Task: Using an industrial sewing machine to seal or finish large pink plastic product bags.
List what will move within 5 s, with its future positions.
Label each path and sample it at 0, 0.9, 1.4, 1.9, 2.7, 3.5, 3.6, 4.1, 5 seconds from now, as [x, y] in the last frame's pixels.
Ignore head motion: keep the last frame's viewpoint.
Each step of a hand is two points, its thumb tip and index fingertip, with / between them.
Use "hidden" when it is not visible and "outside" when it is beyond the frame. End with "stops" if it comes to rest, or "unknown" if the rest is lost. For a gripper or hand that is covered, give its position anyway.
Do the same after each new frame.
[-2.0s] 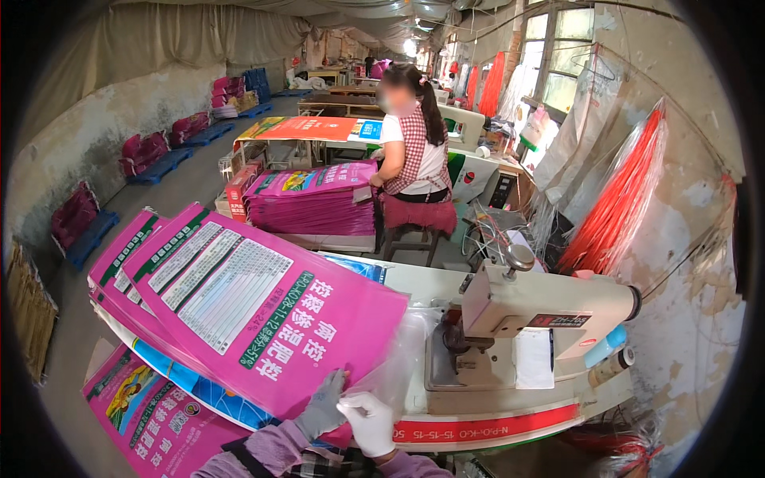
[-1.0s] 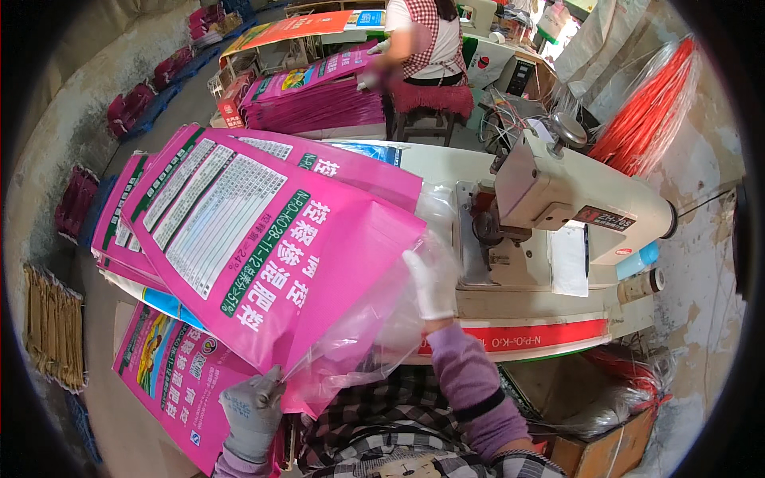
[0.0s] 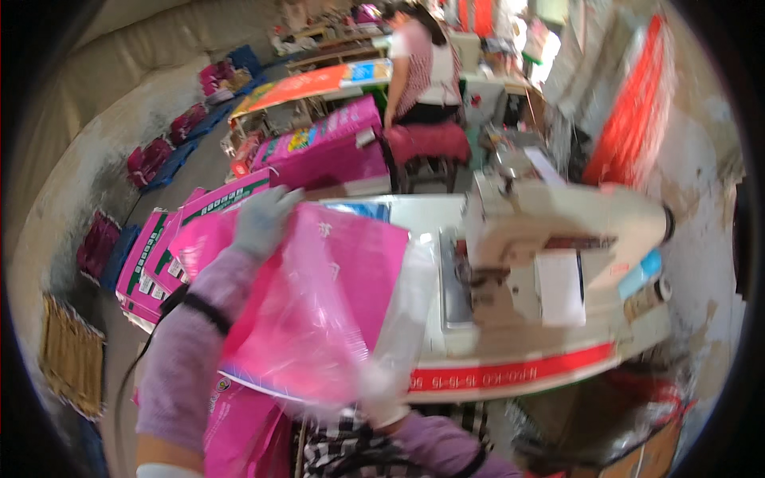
pink plastic fertilizer bag: [287, 293] [363, 263] [366, 292] [381, 306] [370, 241] [352, 255] [336, 255] [301, 305] [255, 316]
left hand: [283, 216]/[290, 201] [396, 332]/[388, 326] [402, 395]/[407, 391] [392, 424]/[394, 418] [404, 370]/[382, 339] [263, 292]/[296, 252] [221, 250]/[242, 225] [169, 365]/[176, 348] [285, 425]/[265, 415]
right hand: [347, 381]/[344, 373] [440, 354]/[437, 332] [425, 361]/[413, 347] [421, 394]/[430, 364] [433, 328]/[445, 295] [429, 343]/[444, 316] [429, 348]/[444, 322] [435, 386]/[434, 380] [356, 290]/[364, 262]

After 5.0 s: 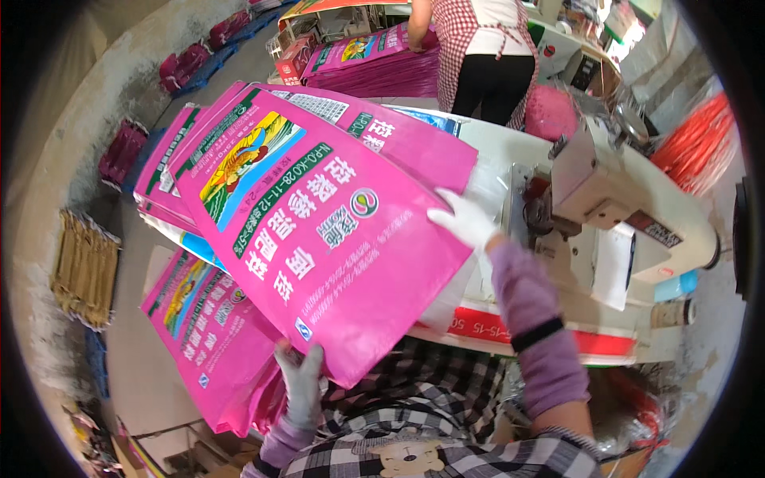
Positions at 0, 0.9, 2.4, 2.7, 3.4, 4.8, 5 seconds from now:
pink plastic fertilizer bag: [311, 221] [193, 338] [219, 330] stops
pink plastic fertilizer bag: [371, 134] [371, 134] [297, 210] [309, 191] [342, 168] [345, 182] [357, 183]
left hand: [315, 347]/[294, 333] [238, 454]/[245, 452] [188, 413]/[188, 406] [258, 416]/[259, 406] [343, 380]/[341, 360] [415, 280]/[419, 273] [412, 268]/[418, 259]
right hand: [430, 213]/[440, 186] [286, 323]/[275, 322] [422, 285]/[413, 281] [437, 297]/[428, 295] [465, 294]/[460, 284] [465, 306]/[470, 316] [469, 278]/[484, 255]

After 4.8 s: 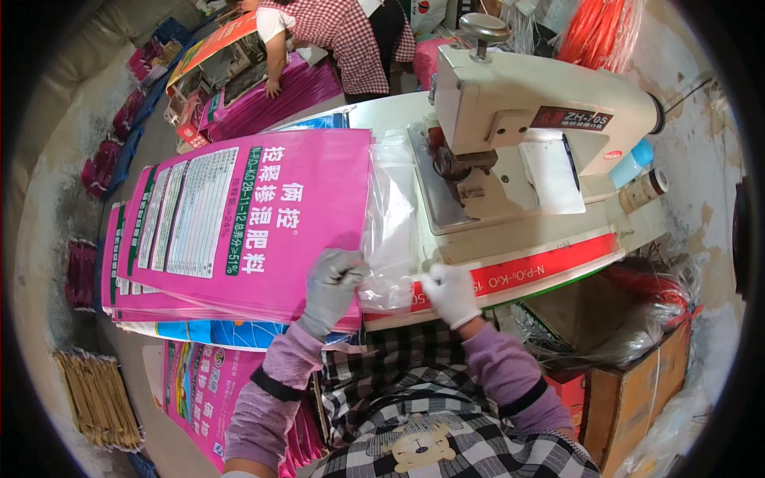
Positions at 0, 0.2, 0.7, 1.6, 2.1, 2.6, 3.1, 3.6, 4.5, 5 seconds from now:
pink plastic fertilizer bag: [245, 215] [245, 215] [250, 216] [251, 217] [243, 227] [253, 208] [234, 253] [242, 254] [190, 284] [336, 227]
left hand: [363, 274]/[364, 266] [351, 264]/[354, 254] [325, 257]/[331, 247] [382, 282]/[388, 280] [369, 274]/[372, 259] [337, 251]/[344, 265] [302, 386]/[291, 362] [289, 383]/[281, 383] [111, 203]/[107, 188] [412, 161]/[417, 162]
right hand: [425, 277]/[434, 284] [405, 250]/[412, 221] [354, 253]/[354, 230] [381, 271]/[378, 276] [363, 295]/[371, 297] [355, 284]/[352, 279] [331, 282]/[333, 275] [386, 237]/[405, 195] [273, 377]/[247, 364] [475, 302]/[471, 286]

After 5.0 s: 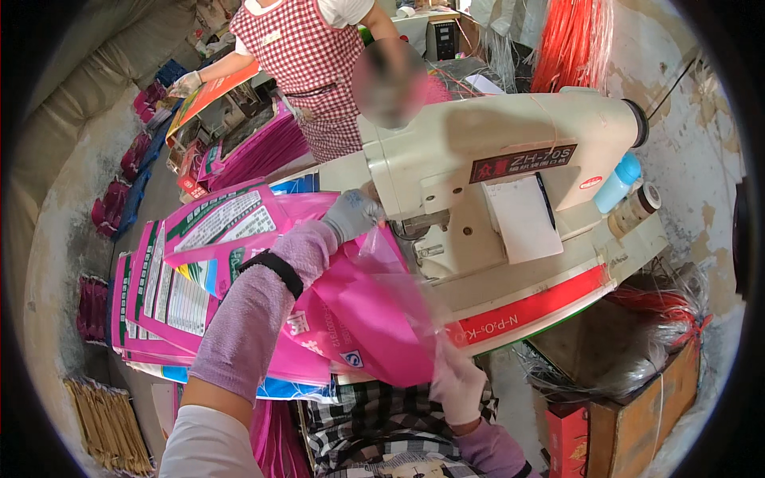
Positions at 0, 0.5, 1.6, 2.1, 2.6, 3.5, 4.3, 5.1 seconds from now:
pink plastic fertilizer bag: [311, 287] [325, 285] [285, 261] [308, 277] [323, 287] [285, 267] [295, 292] [317, 270]
left hand: [379, 217]/[385, 218] [389, 228]/[385, 221] [393, 376]/[390, 372] [385, 394]/[378, 381] [376, 414]/[385, 410] [331, 350]/[337, 348] [387, 377]/[377, 362] [377, 369]/[378, 357]
right hand: [441, 357]/[440, 341] [435, 362]/[434, 346] [393, 347]/[384, 348] [413, 381]/[412, 347] [395, 351]/[413, 316] [388, 351]/[396, 310] [396, 388]/[390, 368] [407, 339]/[417, 295]

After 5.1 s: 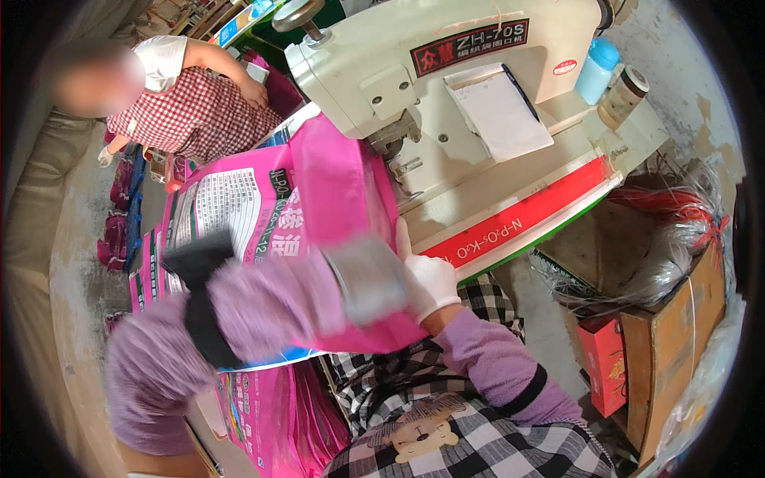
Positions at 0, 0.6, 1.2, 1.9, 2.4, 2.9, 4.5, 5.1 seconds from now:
pink plastic fertilizer bag: [293, 215] [268, 207] [247, 252] [227, 265] [214, 275] [250, 228] [199, 445] [247, 412]
left hand: [376, 304]/[375, 291] [159, 221]/[158, 195] [201, 286]/[185, 241] [365, 182]/[360, 168] [368, 193]/[354, 166] [208, 326]/[200, 304] outside [288, 444]/[255, 443]
right hand: [408, 268]/[407, 218] [391, 223]/[392, 204] [359, 308]/[358, 289] [377, 330]/[405, 340] [377, 329]/[400, 337] [388, 282]/[392, 281] [263, 370]/[256, 371] [348, 381]/[336, 376]

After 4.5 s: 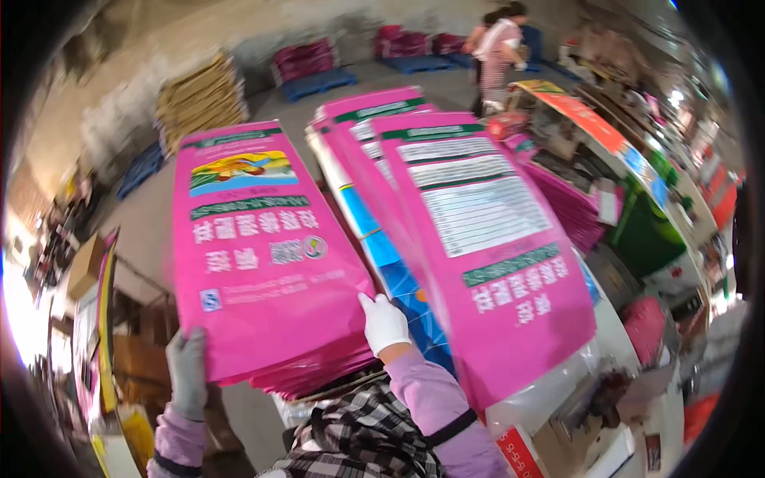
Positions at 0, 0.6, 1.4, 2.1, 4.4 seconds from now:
pink plastic fertilizer bag: [263, 239] [320, 299] [363, 316] stops
pink plastic fertilizer bag: [496, 239] [496, 239] [510, 261] [498, 269] [528, 361]
left hand: [201, 327]/[208, 326] [282, 344]/[277, 309] [514, 366]/[514, 371] [488, 369]/[485, 364] [573, 382]/[572, 384]
right hand: [372, 310]/[365, 297] [376, 400]/[376, 385] [518, 393]/[512, 394] [495, 384]/[494, 379] [477, 471]/[492, 463]

